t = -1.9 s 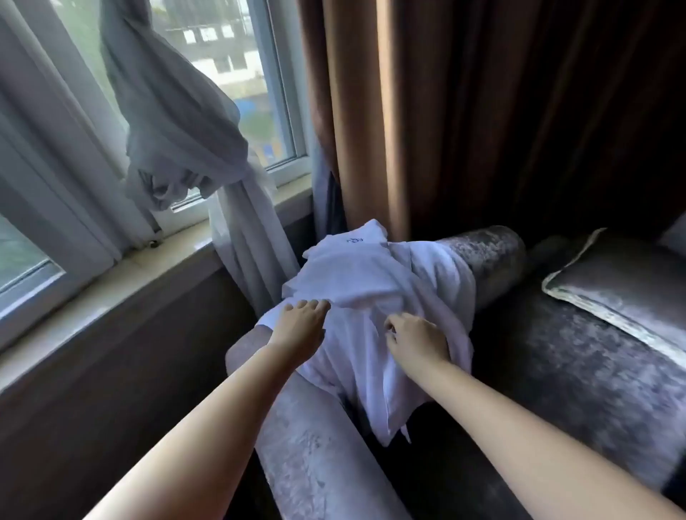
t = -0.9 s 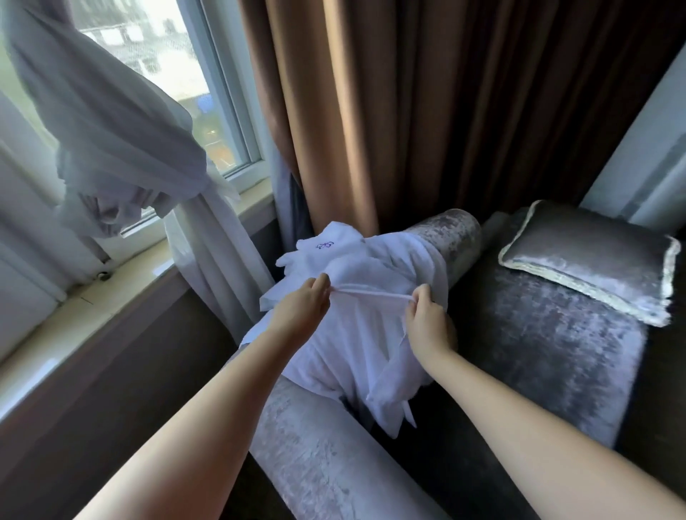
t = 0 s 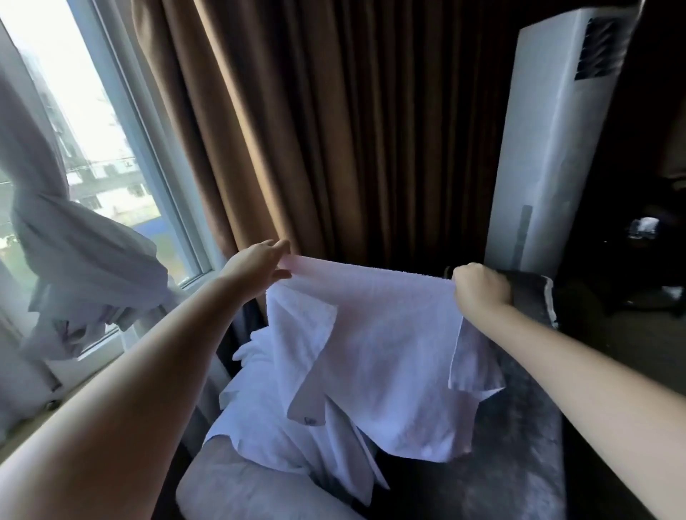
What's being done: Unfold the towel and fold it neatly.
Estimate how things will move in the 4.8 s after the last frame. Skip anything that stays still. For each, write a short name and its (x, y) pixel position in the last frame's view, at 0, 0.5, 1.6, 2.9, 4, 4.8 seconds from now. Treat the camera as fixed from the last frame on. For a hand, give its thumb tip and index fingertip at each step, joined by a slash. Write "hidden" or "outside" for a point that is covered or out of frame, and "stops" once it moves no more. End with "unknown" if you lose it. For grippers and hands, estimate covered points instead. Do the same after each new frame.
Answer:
white towel with purple flower emblem: (381, 354) (372, 274) (381, 494) outside outside outside
left hand: (287, 267)/(279, 255) (296, 214)/(297, 208) (236, 378)/(239, 376) (270, 413)/(269, 411) outside outside
right hand: (479, 289)/(465, 288) (507, 230)/(491, 227) outside/(507, 495) outside outside outside

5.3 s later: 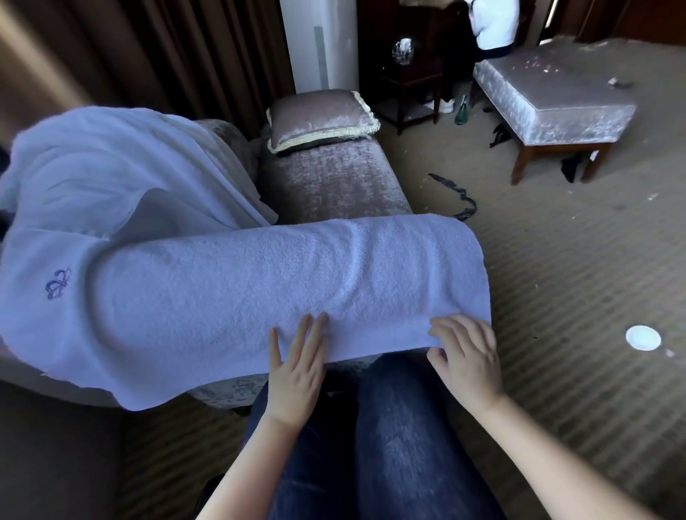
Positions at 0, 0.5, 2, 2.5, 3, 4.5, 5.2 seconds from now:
white towel with purple flower emblem: (247, 296) (241, 294) (252, 253) (252, 247) (234, 246) (229, 268) (255, 270)
left hand: (308, 356)/(319, 338) (252, 354)/(251, 359) (247, 209)/(241, 218) (253, 205)/(244, 216) (321, 282)/(311, 265) (299, 222)/(288, 228) (9, 334)/(12, 331)
right hand: (444, 339)/(434, 330) (501, 306)/(494, 297) (464, 214)/(476, 232) (464, 201)/(477, 220) (436, 263)/(434, 254) (430, 212)/(430, 213) (175, 320)/(162, 326)

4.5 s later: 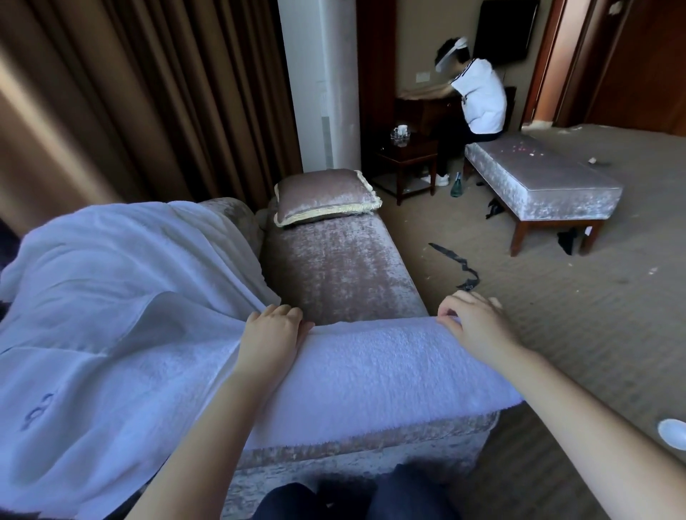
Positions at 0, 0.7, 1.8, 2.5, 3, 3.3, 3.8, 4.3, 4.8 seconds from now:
white towel with purple flower emblem: (225, 381) (254, 397) (223, 394) (195, 399) (203, 396) (220, 380) (270, 373) (256, 376) (260, 362)
left hand: (304, 326)/(292, 334) outside outside outside outside (5, 386)/(10, 371) (119, 367)/(131, 361) (112, 291)/(126, 280) (78, 279)/(80, 282)
right hand: (441, 315)/(441, 316) (157, 462)/(141, 468) (112, 337)/(117, 347) (104, 301)/(87, 274) (83, 335)/(85, 319) (106, 365)/(105, 360) (178, 366)/(199, 355) (240, 298)/(225, 292) (244, 288)/(254, 292)

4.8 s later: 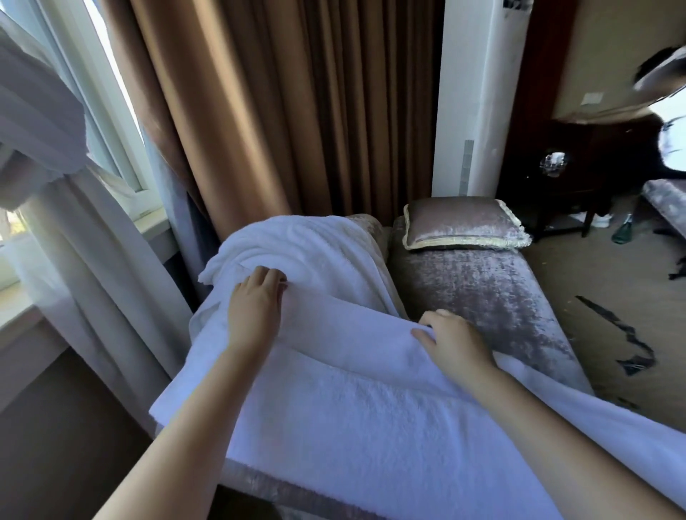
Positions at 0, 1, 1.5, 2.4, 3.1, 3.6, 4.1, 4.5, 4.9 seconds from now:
white towel with purple flower emblem: (429, 418) (455, 461) (462, 469) (408, 436) (446, 461) (448, 454) (404, 454) (395, 450) (395, 474)
left hand: (276, 286)/(277, 289) (172, 390)/(170, 397) (165, 408)/(161, 412) (217, 296)/(220, 313) (144, 396)/(147, 405) (165, 394)/(158, 390) (465, 399)/(458, 400) (462, 412)/(459, 412) (494, 444)/(477, 441)
right hand: (415, 327)/(424, 333) (351, 458)/(362, 460) (346, 483)/(359, 489) (355, 361)/(353, 333) (378, 488)/(363, 497) (377, 499)/(369, 507) (565, 468)/(543, 452) outside/(685, 445) outside

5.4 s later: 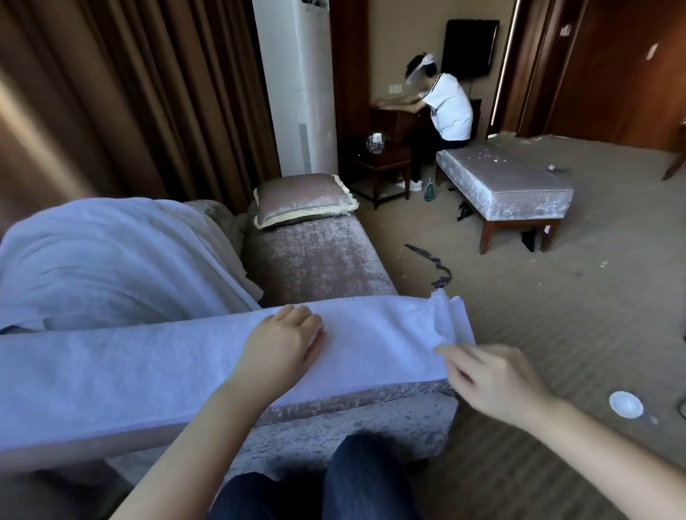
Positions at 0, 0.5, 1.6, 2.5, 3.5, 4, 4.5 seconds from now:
white towel with purple flower emblem: (204, 370) (244, 360) (264, 354) (265, 357) (244, 359) (180, 377) (174, 355)
left hand: (317, 329)/(307, 338) (359, 309)/(356, 313) (406, 340)/(404, 339) (429, 361)/(420, 357) (410, 337)/(398, 313) (345, 269)/(325, 288) (180, 288)/(188, 258)
right hand: (454, 351)/(442, 352) (453, 303)/(421, 283) (454, 291)/(448, 292) (436, 289)/(463, 297) (464, 324)/(474, 332) (331, 326)/(331, 301) (336, 370)/(310, 321)

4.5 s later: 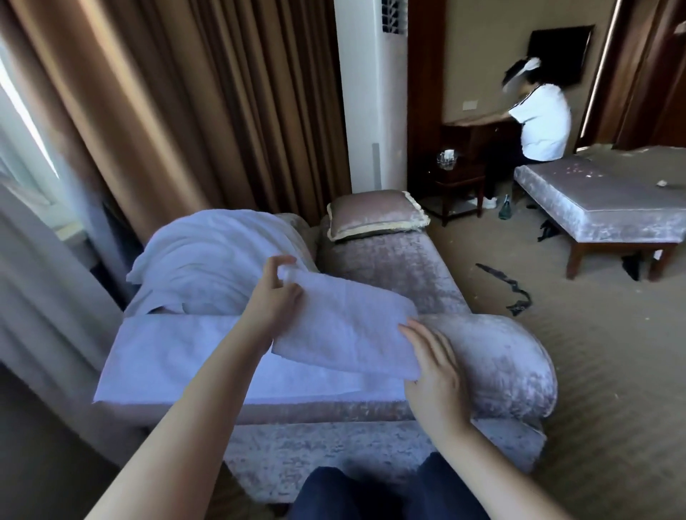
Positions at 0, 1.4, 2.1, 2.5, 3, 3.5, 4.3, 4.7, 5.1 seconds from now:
white towel with purple flower emblem: (284, 343) (267, 360) (385, 355) (393, 351) (333, 335) (320, 354) (321, 356) (332, 356) (340, 342)
left hand: (292, 286)/(300, 261) (340, 343)/(331, 319) (442, 337)/(430, 312) (410, 343)/(396, 322) (327, 237)/(350, 271) (252, 336)/(258, 347) (302, 355)/(287, 326) (260, 347)/(244, 338) (270, 327)/(261, 316)
right hand: (423, 378)/(401, 327) (397, 348)/(418, 354) (532, 341)/(543, 334) (539, 324)/(549, 312) (358, 304)/(357, 266) (392, 393)/(367, 350) (352, 340)/(359, 300) (361, 321)/(378, 285) (386, 303)/(383, 288)

